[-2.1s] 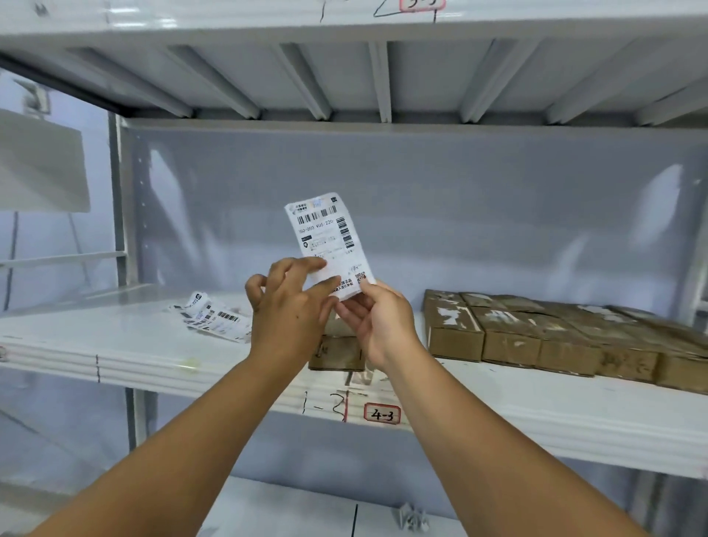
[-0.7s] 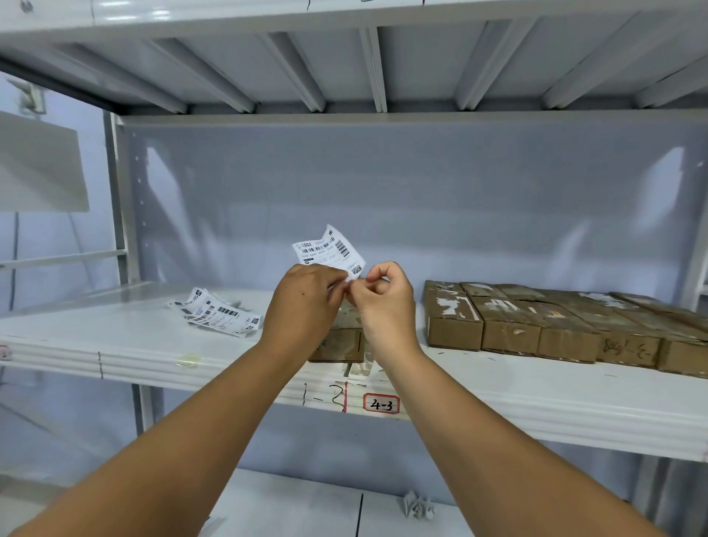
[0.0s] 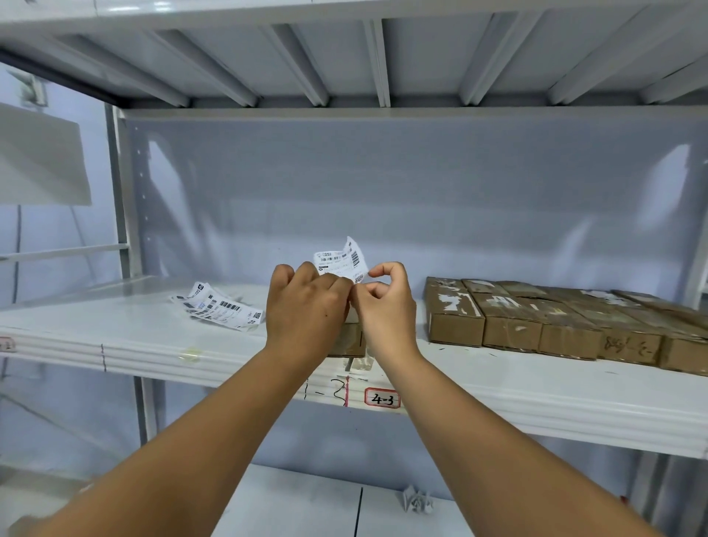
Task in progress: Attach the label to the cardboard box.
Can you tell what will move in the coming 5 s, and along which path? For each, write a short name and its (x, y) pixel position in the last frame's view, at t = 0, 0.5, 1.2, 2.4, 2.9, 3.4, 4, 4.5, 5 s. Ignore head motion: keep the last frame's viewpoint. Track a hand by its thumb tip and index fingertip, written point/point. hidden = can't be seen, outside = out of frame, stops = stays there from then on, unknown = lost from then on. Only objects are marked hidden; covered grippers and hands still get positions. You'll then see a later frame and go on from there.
white printed shipping label: (341, 265) (327, 264) (337, 280) (321, 265) (323, 266) (333, 285) (331, 297) (323, 285) (324, 285)
left hand: (316, 312)/(327, 317) (341, 290)/(338, 299) (335, 301)/(333, 315) (334, 304)/(334, 314) (335, 296)/(334, 304) (334, 307)/(333, 315) (340, 316)/(339, 323) (333, 329)/(332, 336) (327, 327)/(337, 323)
right hand: (356, 287)/(367, 275) (364, 300)/(369, 284) (357, 297)/(364, 281) (353, 308)/(358, 301) (346, 303)/(344, 304) (347, 306)/(336, 313) (356, 313)/(348, 323) (361, 312)/(357, 294) (358, 304)/(350, 304)

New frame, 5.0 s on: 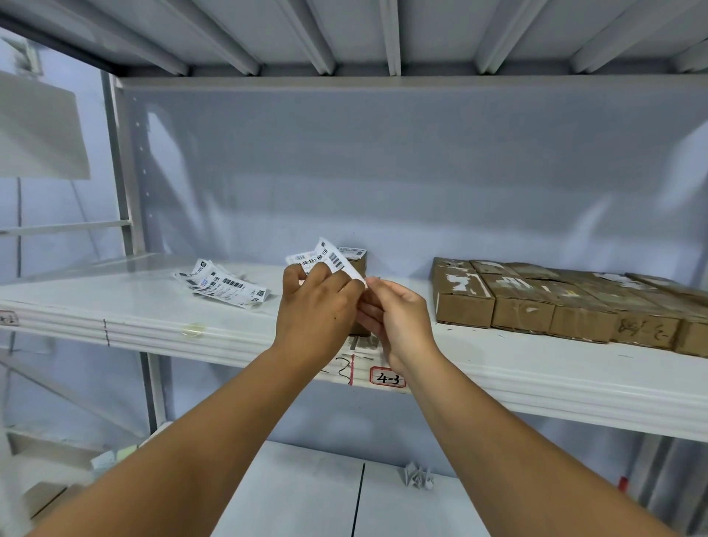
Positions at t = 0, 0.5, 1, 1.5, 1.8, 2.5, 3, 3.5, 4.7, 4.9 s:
white printed shipping label: (330, 261) (323, 259) (334, 269) (325, 268) (323, 267) (309, 277) (326, 277) (341, 285) (368, 281) (364, 275)
left hand: (332, 304)/(343, 301) (343, 298)/(340, 308) (348, 294)/(350, 297) (354, 294)/(362, 292) (356, 296)/(366, 300) (345, 300)/(357, 307) (357, 299)/(365, 305) (346, 298)/(357, 307) (381, 298)/(370, 305) (375, 298)/(367, 311)
right hand: (364, 281)/(356, 281) (358, 295)/(357, 286) (360, 299)/(357, 295) (360, 297)/(355, 297) (364, 301)/(359, 301) (370, 309)/(369, 313) (363, 307)/(361, 314) (368, 314)/(368, 321) (369, 294)/(363, 310) (372, 291)/(362, 307)

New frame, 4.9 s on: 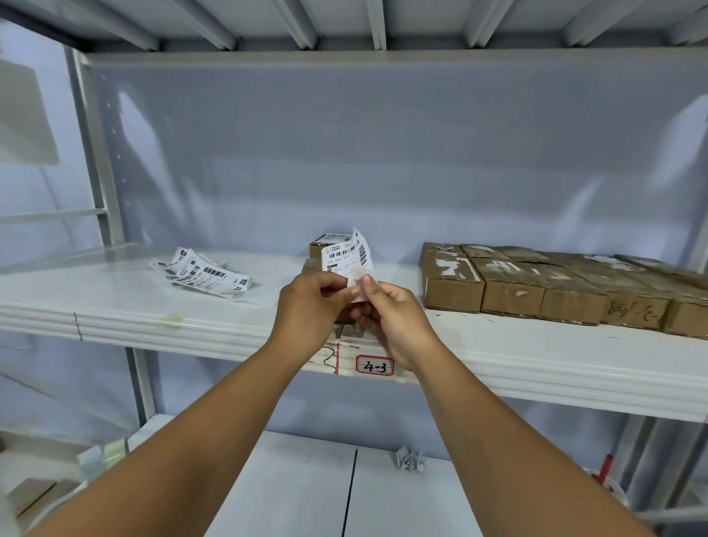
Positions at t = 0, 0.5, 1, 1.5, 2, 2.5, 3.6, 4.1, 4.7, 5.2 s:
white printed shipping label: (347, 260) (338, 259) (318, 256) (324, 255) (347, 263) (313, 251) (323, 249) (324, 251) (327, 244) (323, 250)
translucent label backing paper: hidden (351, 297) (340, 298) (360, 288) (367, 282) (352, 289) (355, 284) (352, 286) (359, 288) (352, 289)
left hand: (359, 284)/(352, 298) (342, 283)/(338, 298) (331, 277)/(329, 285) (344, 275)/(337, 294) (355, 284)/(348, 299) (331, 274)/(326, 290) (338, 274)/(333, 283) (338, 274)/(333, 282) stops
right hand: (357, 277)/(346, 294) (348, 291)/(348, 310) (344, 295)/(343, 311) (351, 291)/(352, 303) (357, 288)/(355, 297) (352, 294)/(347, 303) (348, 296)/(347, 312) (353, 301)/(350, 317) (340, 302)/(343, 305) (344, 302)/(342, 301)

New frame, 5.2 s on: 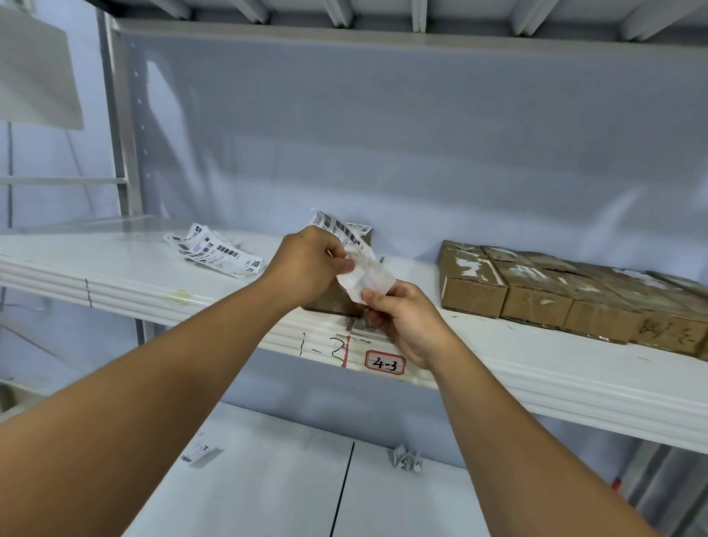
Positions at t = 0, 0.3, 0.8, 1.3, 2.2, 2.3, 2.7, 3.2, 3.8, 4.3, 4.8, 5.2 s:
white printed shipping label: (342, 237) (343, 243) (384, 252) (368, 249) (351, 259) (351, 259) (364, 269) (358, 270) (353, 268) (342, 267) (334, 262) (327, 261)
translucent label backing paper: (368, 281) (365, 284) (395, 271) (384, 288) (372, 283) (372, 282) (370, 306) (375, 299) (372, 292) (369, 288) (364, 284) (363, 282)
left hand: (354, 260)/(345, 269) (349, 262)/(344, 265) (389, 257)/(379, 293) (385, 262)/(365, 275) (360, 251)/(359, 257) (361, 250)/(360, 258) (376, 264)/(368, 286) (362, 254)/(363, 273) (350, 256)/(346, 273) (340, 253)/(339, 269) (324, 246)/(323, 264) (312, 243)/(311, 261)
right hand: (358, 294)/(357, 293) (360, 289)/(362, 298) (377, 268)/(359, 285) (372, 281)/(362, 287) (368, 280)/(362, 292) (369, 280)/(363, 292) (376, 268)/(358, 285) (385, 269)/(366, 282) (373, 275)/(364, 286) stops

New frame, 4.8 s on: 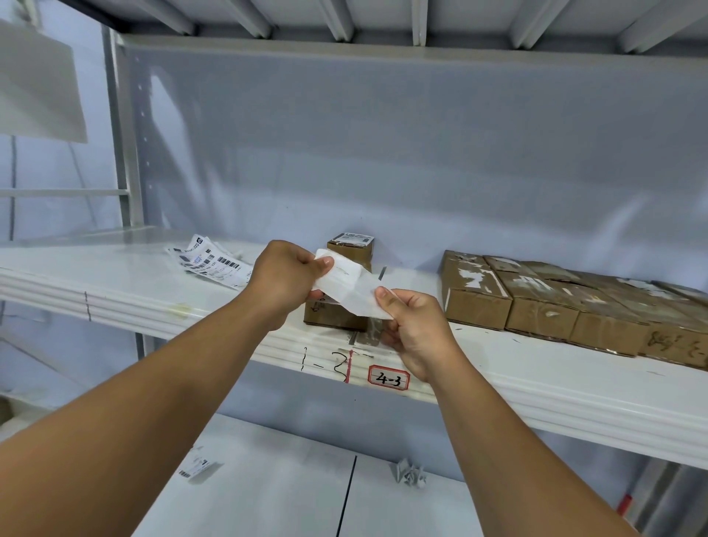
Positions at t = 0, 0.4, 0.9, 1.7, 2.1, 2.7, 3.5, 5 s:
white printed shipping label: (336, 275) (329, 274) (319, 272) (298, 269) (284, 265) (276, 264) (265, 270) (184, 230)
translucent label backing paper: (367, 297) (366, 295) (364, 295) (356, 292) (353, 289) (358, 285) (354, 292) (285, 292)
left hand: (326, 259)/(325, 277) (315, 255)/(313, 274) (306, 250)/(304, 263) (278, 249)/(277, 261) (258, 243)/(258, 258) (248, 248)/(243, 257) (231, 262)/(221, 261) (143, 219)/(146, 241)
right hand: (375, 289)/(366, 296) (373, 290)/(363, 297) (368, 292)/(361, 299) (365, 293)/(363, 305) (365, 293)/(364, 305) (379, 287)/(377, 299) (381, 289)/(376, 296) (300, 261)/(300, 257)

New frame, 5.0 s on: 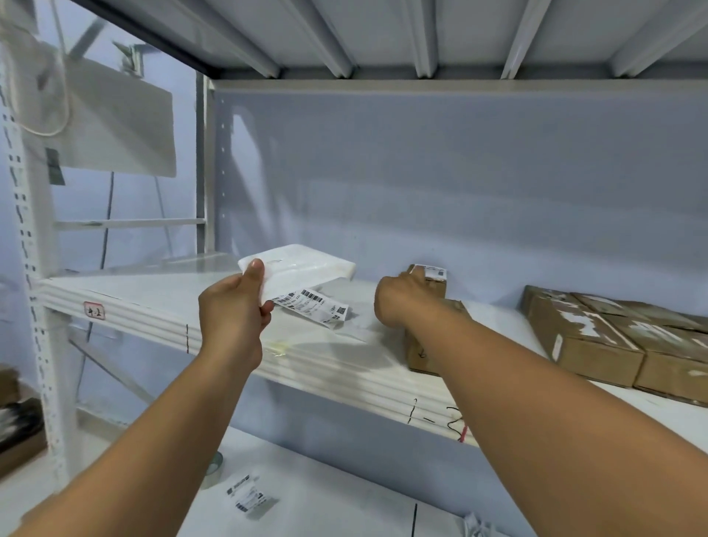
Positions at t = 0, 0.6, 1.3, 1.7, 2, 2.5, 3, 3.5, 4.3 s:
white printed shipping label: (297, 270) (399, 269) (492, 295) (480, 281) (472, 276) (459, 286) (518, 304) stops
small brown cardboard box: (426, 347) (426, 347) (426, 347) (426, 347) (426, 347) (440, 345) (498, 356) stops
left hand: (258, 258)/(263, 282) (392, 262)/(376, 275) (495, 319)/(471, 316) (452, 248)/(438, 253) (435, 298)/(423, 262) (421, 309)/(439, 297) (498, 319)/(505, 309) (497, 322)/(500, 306) (501, 327)/(502, 308)
right hand: (395, 299)/(390, 294) (412, 227)/(404, 244) (515, 239)/(519, 276) (502, 267)/(497, 253) (473, 297)/(482, 249) (457, 308)/(474, 259) (516, 329)/(528, 275) (518, 331)/(548, 264) (527, 318)/(554, 269)

